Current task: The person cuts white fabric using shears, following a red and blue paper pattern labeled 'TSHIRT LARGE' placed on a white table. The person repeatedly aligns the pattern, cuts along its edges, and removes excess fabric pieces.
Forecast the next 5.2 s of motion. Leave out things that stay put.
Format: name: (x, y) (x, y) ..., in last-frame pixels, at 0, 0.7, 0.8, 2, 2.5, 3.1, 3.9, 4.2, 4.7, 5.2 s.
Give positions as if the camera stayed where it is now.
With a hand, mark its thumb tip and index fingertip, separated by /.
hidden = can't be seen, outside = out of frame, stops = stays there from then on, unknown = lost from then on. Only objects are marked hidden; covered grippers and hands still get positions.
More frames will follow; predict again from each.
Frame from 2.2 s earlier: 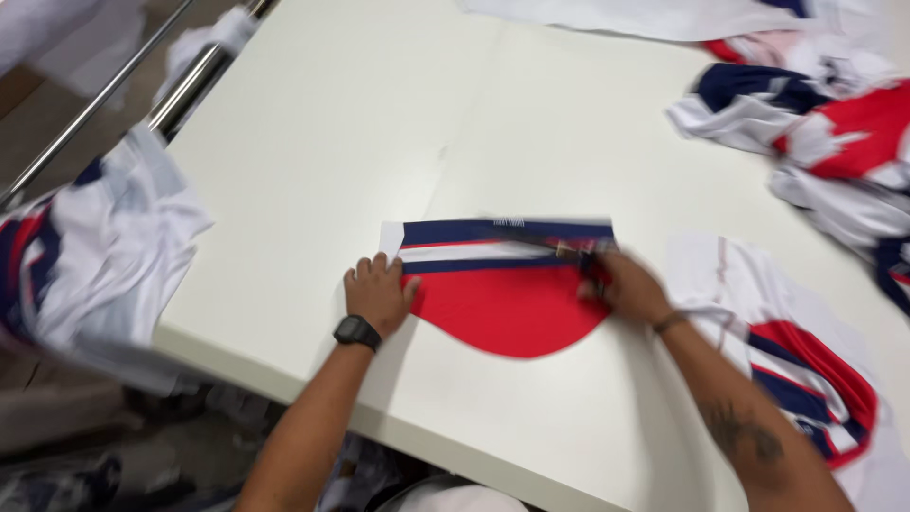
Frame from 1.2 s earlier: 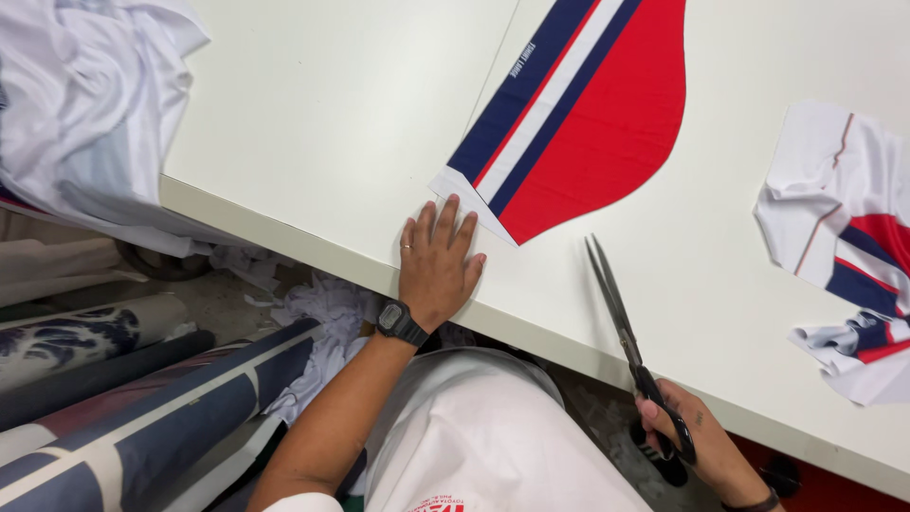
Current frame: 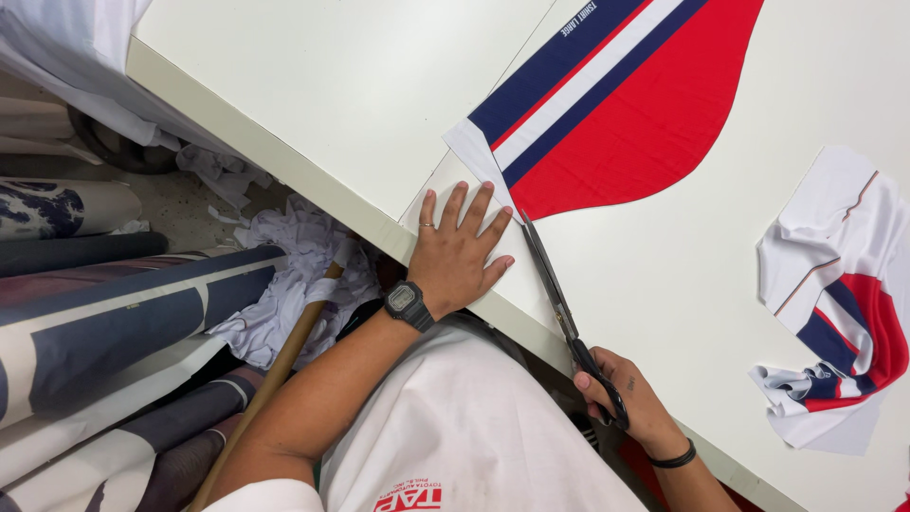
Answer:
black-handled fabric shears: (567, 324) (568, 322) (569, 322) (559, 308) (558, 308) (553, 298) (549, 288) (549, 285) (546, 267) (538, 261)
right hand: (571, 369)/(582, 382) (570, 366)/(583, 380) (570, 366)/(583, 380) (560, 354)/(573, 369) (557, 354)/(574, 371) (553, 340)/(567, 358) (553, 329)/(566, 351) (550, 325)/(567, 348) (551, 312)/(561, 331) (540, 304)/(554, 323)

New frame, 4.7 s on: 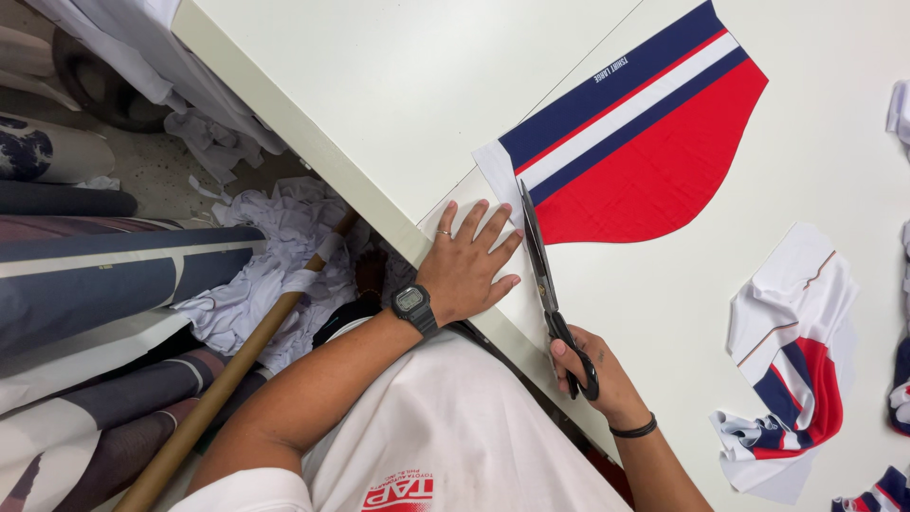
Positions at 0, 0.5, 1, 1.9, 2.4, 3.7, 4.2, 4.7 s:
black-handled fabric shears: (549, 294) (543, 288) (543, 284) (542, 270) (544, 270) (549, 268) (568, 232) (578, 221)
left hand: (515, 279)/(516, 233) (516, 278)/(516, 230) (515, 276)/(515, 229) (515, 273)/(515, 227) (516, 273)/(515, 227) (507, 248)/(502, 205) (504, 234)/(495, 188) (507, 234)/(497, 188)
right hand: (551, 338)/(555, 358) (542, 329)/(550, 350) (539, 328)/(554, 352) (540, 310)/(551, 335) (543, 310)/(554, 335) (571, 308)/(573, 330) (589, 265)/(604, 286) (599, 256)/(622, 271)

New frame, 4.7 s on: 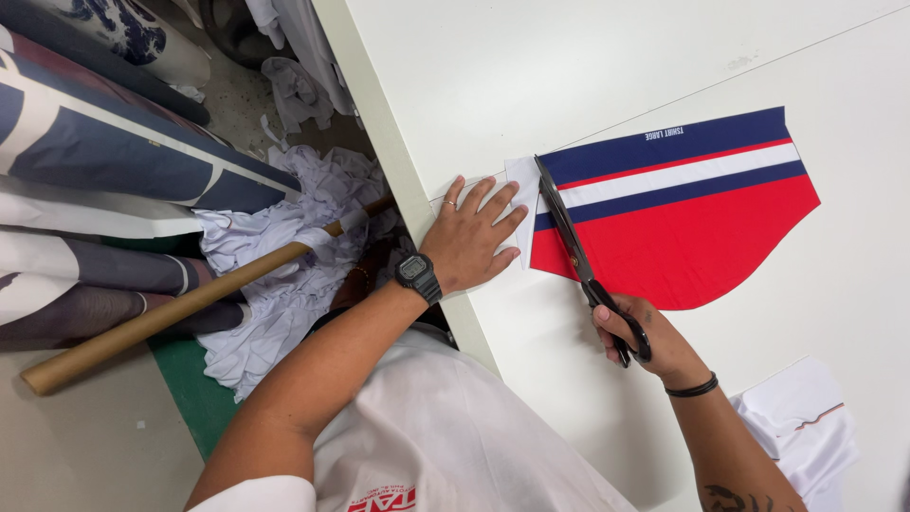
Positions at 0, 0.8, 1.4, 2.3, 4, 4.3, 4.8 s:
black-handled fabric shears: (584, 267) (582, 267) (577, 262) (581, 259) outside outside outside
trimmed red, navy and white sleeve panel: (671, 208) (671, 208) (671, 208) (644, 251) hidden hidden hidden
red and navy sleeve panel with wide white margin: (799, 448) (799, 448) (799, 448) (799, 448) outside outside outside
left hand: (515, 254)/(522, 209) (516, 253)/(523, 208) (517, 251)/(524, 207) (443, 175)/(458, 148) unknown
right hand: (593, 305)/(609, 332) (590, 303)/(600, 330) (585, 299)/(596, 326) (555, 319)/(578, 316) outside outside outside

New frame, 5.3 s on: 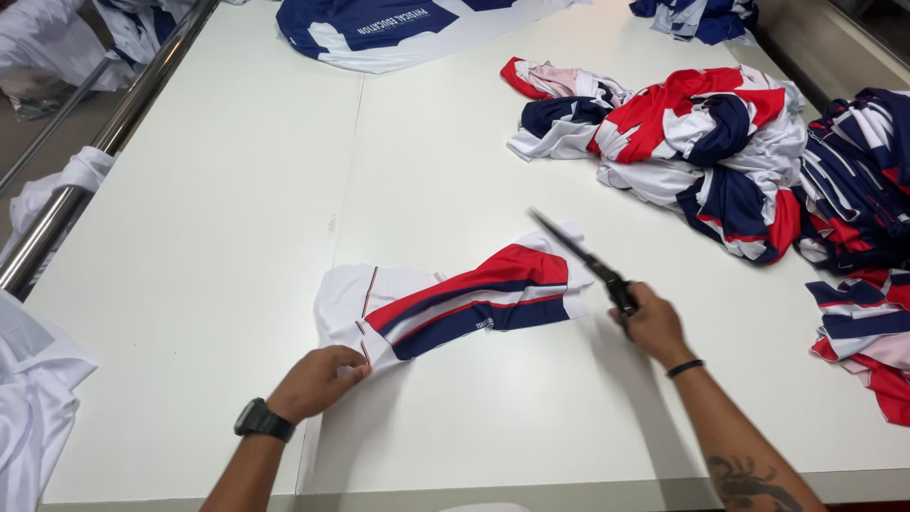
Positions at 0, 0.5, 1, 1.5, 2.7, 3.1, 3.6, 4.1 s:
black-handled fabric shears: (597, 267) (542, 270) (747, 299) (711, 142) (590, 298) (605, 248) (596, 213) (611, 320)
red and navy sleeve panel with wide white margin: (455, 299) (454, 300) (535, 393) (523, 220) (497, 291) (502, 311) (514, 315) (509, 298)
left hand: (369, 365)/(367, 358) (365, 385)/(360, 373) (328, 355)/(333, 368) (344, 204)/(348, 210) (390, 390)/(384, 358) (403, 326)/(395, 296) (416, 287)/(409, 261) (456, 313)/(462, 300)
right hand: (611, 307)/(621, 293) (571, 299)/(577, 295) (733, 363)/(740, 344) (685, 213)/(705, 204) (600, 337)/(622, 324) (610, 293)/(636, 278) (609, 260)/(631, 253) (612, 363)/(643, 353)

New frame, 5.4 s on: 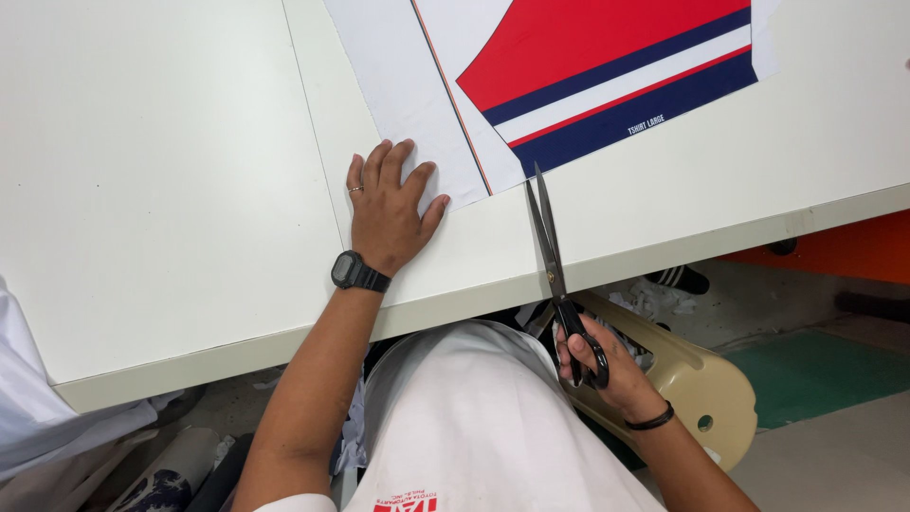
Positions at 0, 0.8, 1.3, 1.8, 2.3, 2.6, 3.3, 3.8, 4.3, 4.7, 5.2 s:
black-handled fabric shears: (555, 277) (554, 275) (551, 275) (548, 274) (565, 275) (567, 268) (573, 237) (565, 230) (561, 230) (546, 215) (542, 208)
left hand: (443, 201)/(430, 171) (441, 204)/(428, 175) (440, 205)/(428, 176) (440, 205)/(427, 176) (462, 195)/(443, 171) (488, 200)/(470, 182) (479, 195)/(475, 193) stops
right hand: (576, 338)/(561, 342) (567, 322)/(566, 337) (567, 320)/(569, 340) (555, 319)/(562, 341) (589, 314)/(590, 338) (603, 304)/(604, 333) (602, 278)/(618, 297) (588, 270)/(611, 288) (580, 273)/(606, 290) (570, 252)/(595, 278) (560, 244)/(585, 267)

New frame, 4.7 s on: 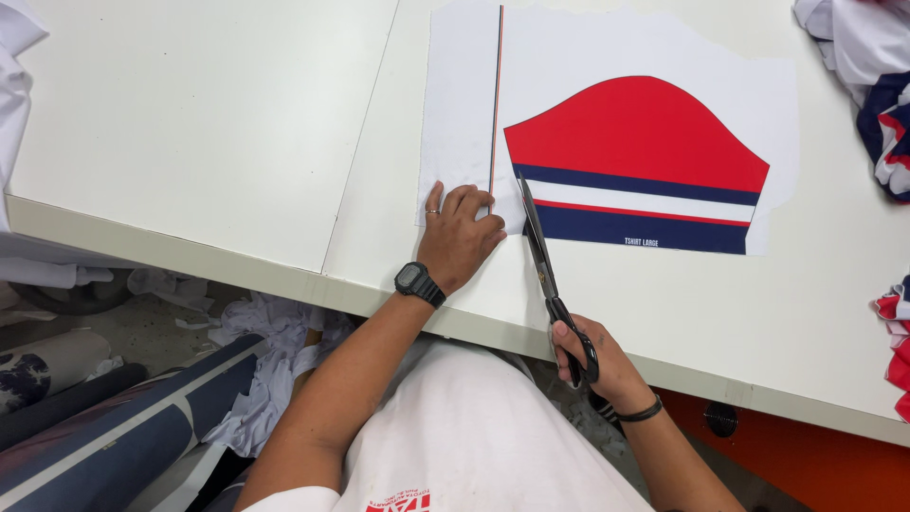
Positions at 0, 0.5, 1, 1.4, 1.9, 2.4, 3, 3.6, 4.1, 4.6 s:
black-handled fabric shears: (546, 279) (544, 271) (541, 254) (537, 242) (535, 237) (534, 224) (631, 209) (693, 130) outside (564, 259)
red and navy sleeve panel with wide white margin: (614, 146) (614, 146) (614, 146) (614, 146) (614, 146) (614, 146) (608, 137) (538, 164) (517, 186) (578, 169)
left hand: (501, 237)/(495, 234) (502, 236)/(496, 232) (502, 235)/(497, 231) (502, 234)/(497, 230) (504, 233)/(498, 229) (505, 236)/(499, 232) outside (447, 215)/(437, 211) (433, 226)/(425, 202) (438, 245)/(433, 224)
right hand: (555, 318)/(561, 351) (547, 308)/(556, 338) (552, 292)/(553, 325) (547, 274)/(550, 307) (544, 268)/(548, 302) (541, 253)/(547, 283) (581, 152)/(582, 185) (639, 72)/(662, 99) (583, 62)/(629, 31) (573, 303)/(604, 268)

